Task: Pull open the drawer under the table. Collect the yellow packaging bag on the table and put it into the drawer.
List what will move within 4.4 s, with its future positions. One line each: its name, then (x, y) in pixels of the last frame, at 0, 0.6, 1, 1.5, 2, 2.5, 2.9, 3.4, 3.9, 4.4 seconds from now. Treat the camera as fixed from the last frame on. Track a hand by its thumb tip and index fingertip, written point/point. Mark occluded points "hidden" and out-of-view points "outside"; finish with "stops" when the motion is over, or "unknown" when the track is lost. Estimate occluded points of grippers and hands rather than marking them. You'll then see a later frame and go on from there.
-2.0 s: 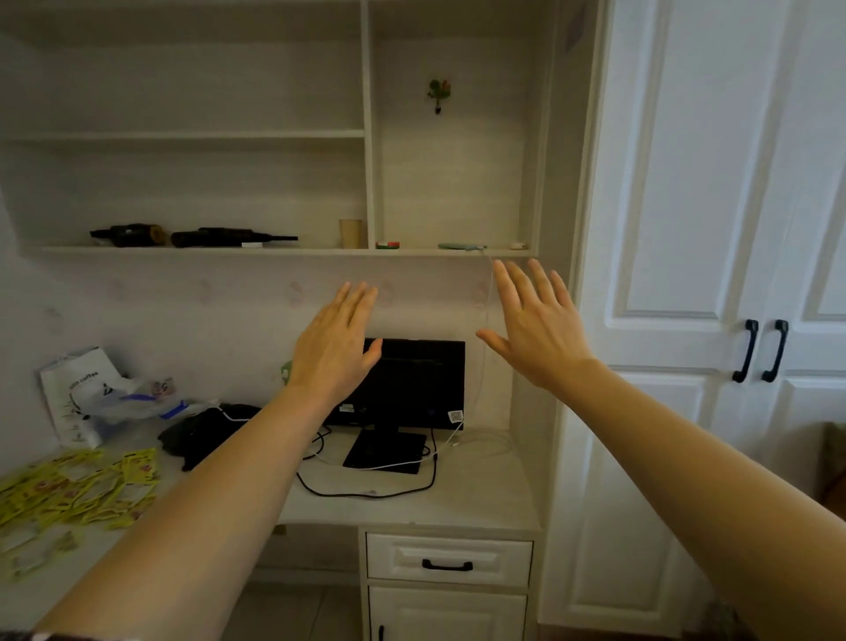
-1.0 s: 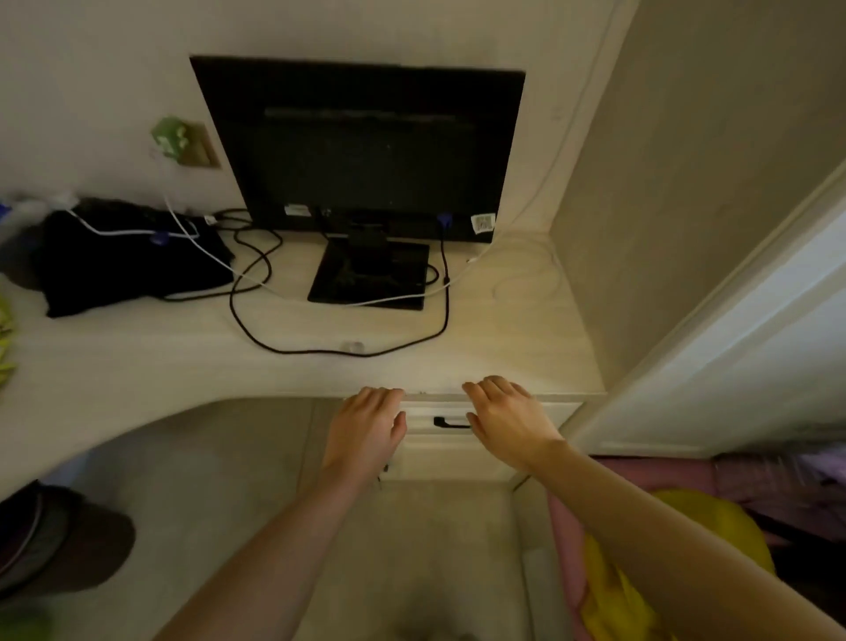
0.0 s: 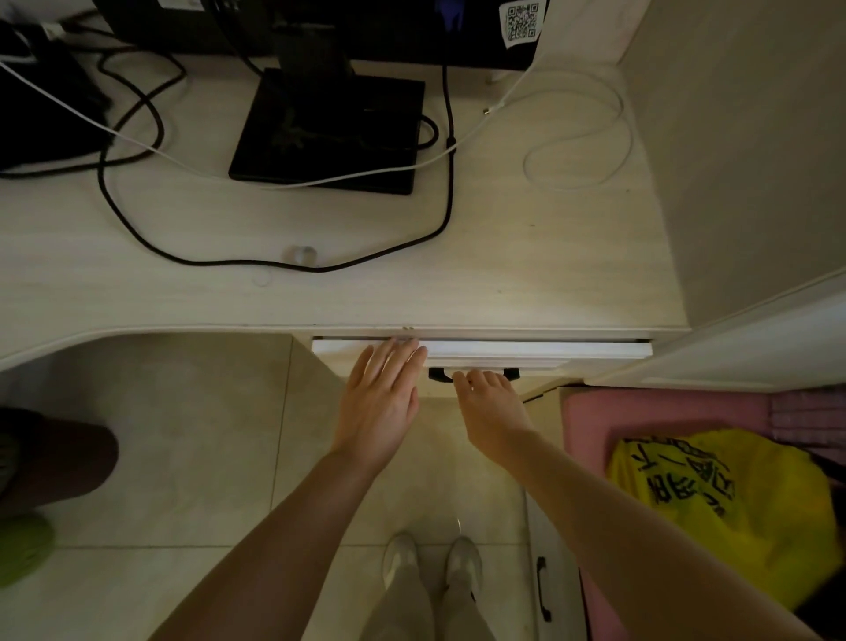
white drawer with black handle: (481, 357) (483, 390) (489, 426) (489, 457) (493, 493) (521, 350) (521, 350) (521, 350) hidden hidden
left hand: (410, 385)/(415, 346) (417, 440)/(417, 407) (418, 528)/(419, 491) (420, 614)/(423, 570) outside/(399, 600) outside outside outside outside outside
right hand: (475, 405)/(459, 370) (481, 478)/(464, 445) (487, 566)/(463, 513) outside/(469, 583) outside/(461, 627) outside outside outside outside outside

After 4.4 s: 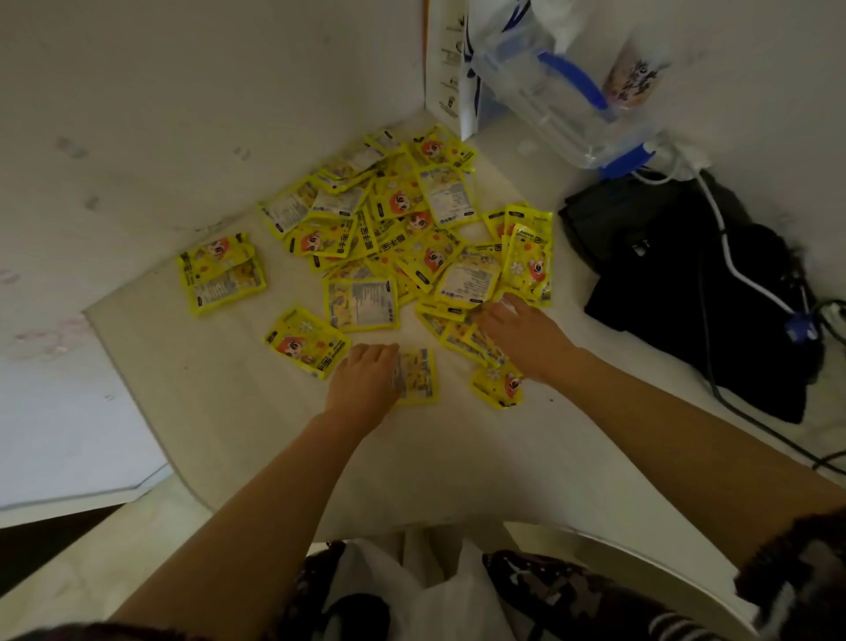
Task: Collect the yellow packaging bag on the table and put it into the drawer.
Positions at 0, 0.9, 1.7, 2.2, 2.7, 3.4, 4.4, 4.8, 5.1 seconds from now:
bunch of yellow packets: (400, 377) (315, 341) (302, 338) (309, 331) (308, 332) (374, 302) (378, 356) (391, 394) (397, 436)
bunch of yellow packets: (502, 321) (518, 349) (499, 386) (506, 382) (516, 363) (485, 299) (518, 326) (524, 388) (512, 457)
left hand: (401, 384)/(392, 343) (328, 347)/(301, 341) (322, 356)/(269, 351) (319, 333)/(281, 337) (317, 334)/(289, 334) (371, 315)/(367, 286) (385, 351)/(373, 339) (402, 388)/(393, 379) (406, 428)/(401, 415)
right hand: (504, 343)/(490, 329) (501, 336)/(523, 330) (496, 362)/(521, 362) (503, 359)/(520, 362) (515, 338)/(528, 339) (480, 274)/(493, 270) (523, 306)/(532, 293) (533, 368)/(540, 361) (522, 443)/(532, 437)

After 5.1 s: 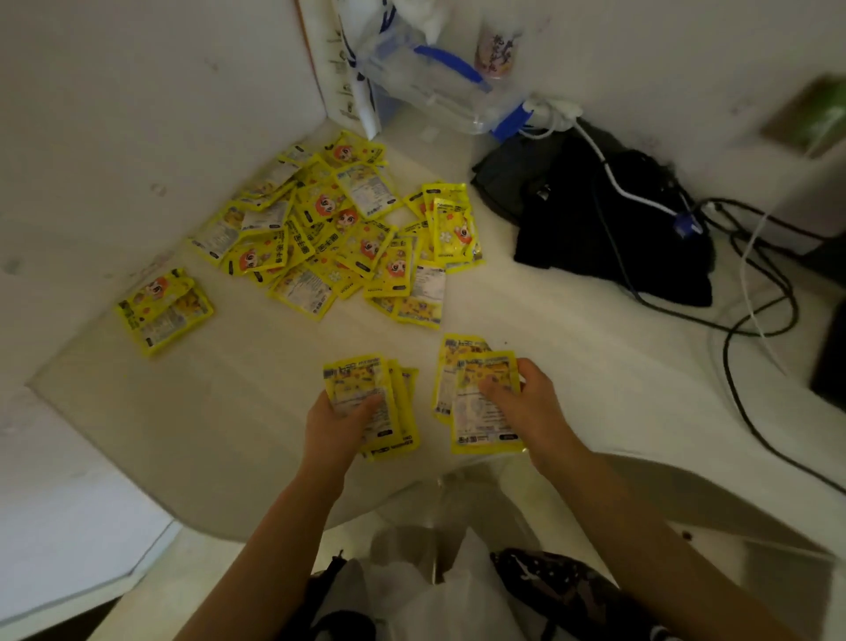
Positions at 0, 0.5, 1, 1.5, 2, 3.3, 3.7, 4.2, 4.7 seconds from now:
bunch of yellow packets: (370, 404) (410, 516) outside outside outside outside outside outside outside
bunch of yellow packets: (480, 397) (518, 588) outside outside outside outside outside outside outside
left hand: (377, 395)/(369, 385) (424, 509)/(425, 490) outside outside outside outside outside outside outside
right hand: (482, 377)/(490, 371) (527, 574)/(536, 562) outside outside outside outside outside outside outside

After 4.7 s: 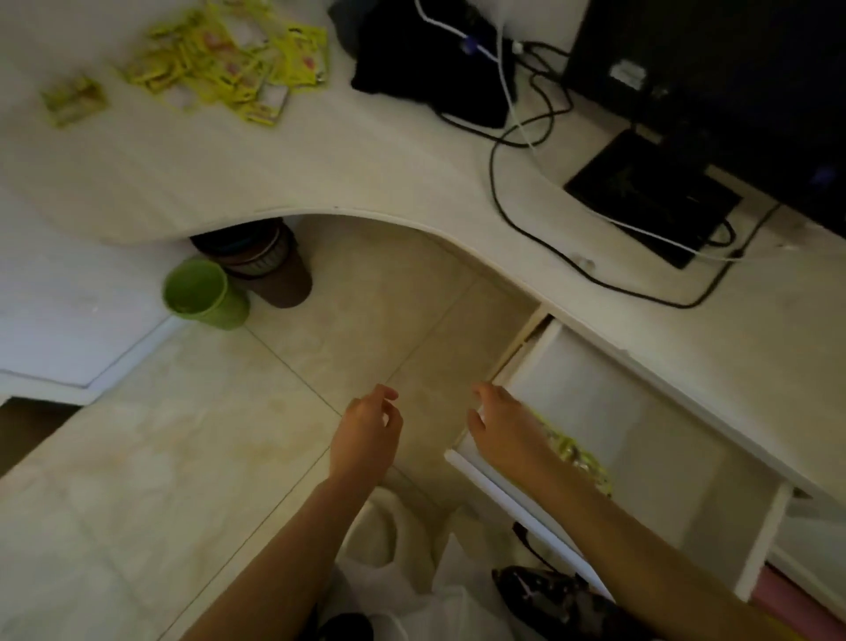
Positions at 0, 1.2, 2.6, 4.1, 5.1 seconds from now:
bunch of yellow packets: (74, 99) (74, 99) (74, 100) (76, 97) (157, 81)
bunch of yellow packets: hidden (182, 29) (215, 57) (183, 52) (209, 44)
left hand: (392, 403)/(395, 389) (135, 179)/(138, 178) (76, 93)/(61, 79) (71, 99)/(60, 96) (160, 75)/(151, 75)
right hand: (471, 404)/(475, 386) (215, 139)/(224, 136) (235, 74)/(226, 65) (190, 71)/(216, 57) (227, 59)/(242, 61)

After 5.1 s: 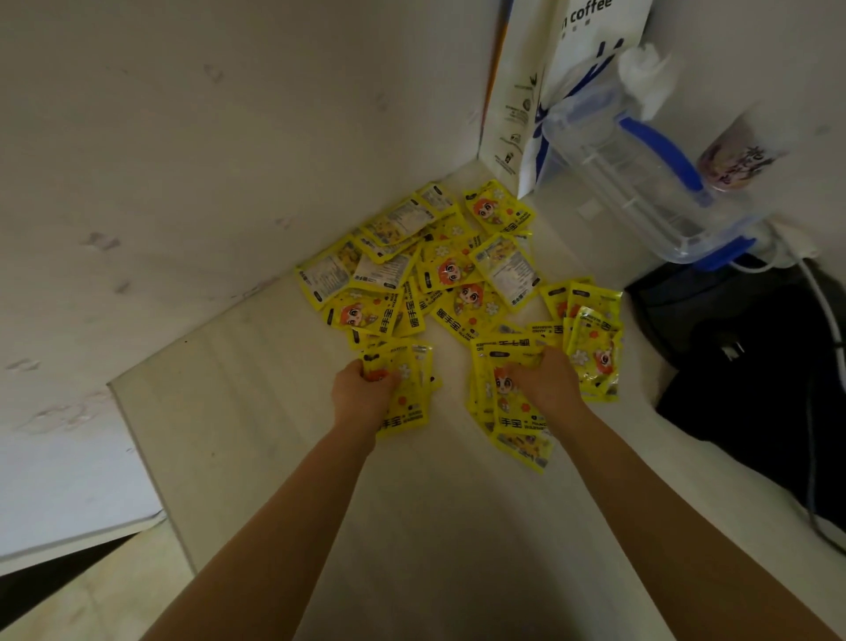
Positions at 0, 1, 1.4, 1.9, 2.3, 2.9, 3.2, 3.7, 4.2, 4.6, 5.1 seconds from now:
bunch of yellow packets: (398, 385) (427, 393) (417, 456) (390, 614) outside outside outside outside outside outside outside
bunch of yellow packets: (509, 386) (517, 400) (527, 461) outside outside outside outside outside outside outside outside
left hand: (403, 372)/(391, 370) (420, 379)/(410, 381) (411, 439)/(404, 435) (390, 580)/(386, 569) outside outside outside outside outside outside outside
right hand: (503, 365)/(516, 354) (509, 371)/(526, 367) (531, 439)/(542, 432) (507, 637)/(526, 635) outside outside outside outside outside outside outside

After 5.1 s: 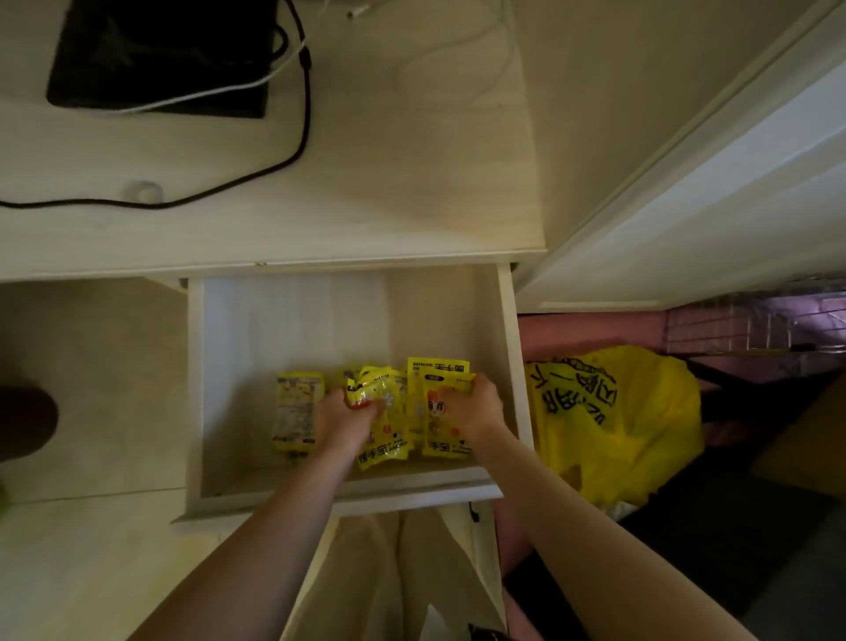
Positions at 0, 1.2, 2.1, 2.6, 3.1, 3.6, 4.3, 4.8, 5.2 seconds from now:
bunch of yellow packets: (379, 415) (360, 405) (360, 405) (360, 405) hidden hidden hidden hidden hidden
left hand: (383, 398)/(371, 401) (301, 450)/(301, 435) outside/(43, 624) outside outside outside outside outside outside
right hand: (445, 387)/(442, 390) (457, 437)/(461, 419) (133, 560)/(144, 521) outside outside outside outside outside outside

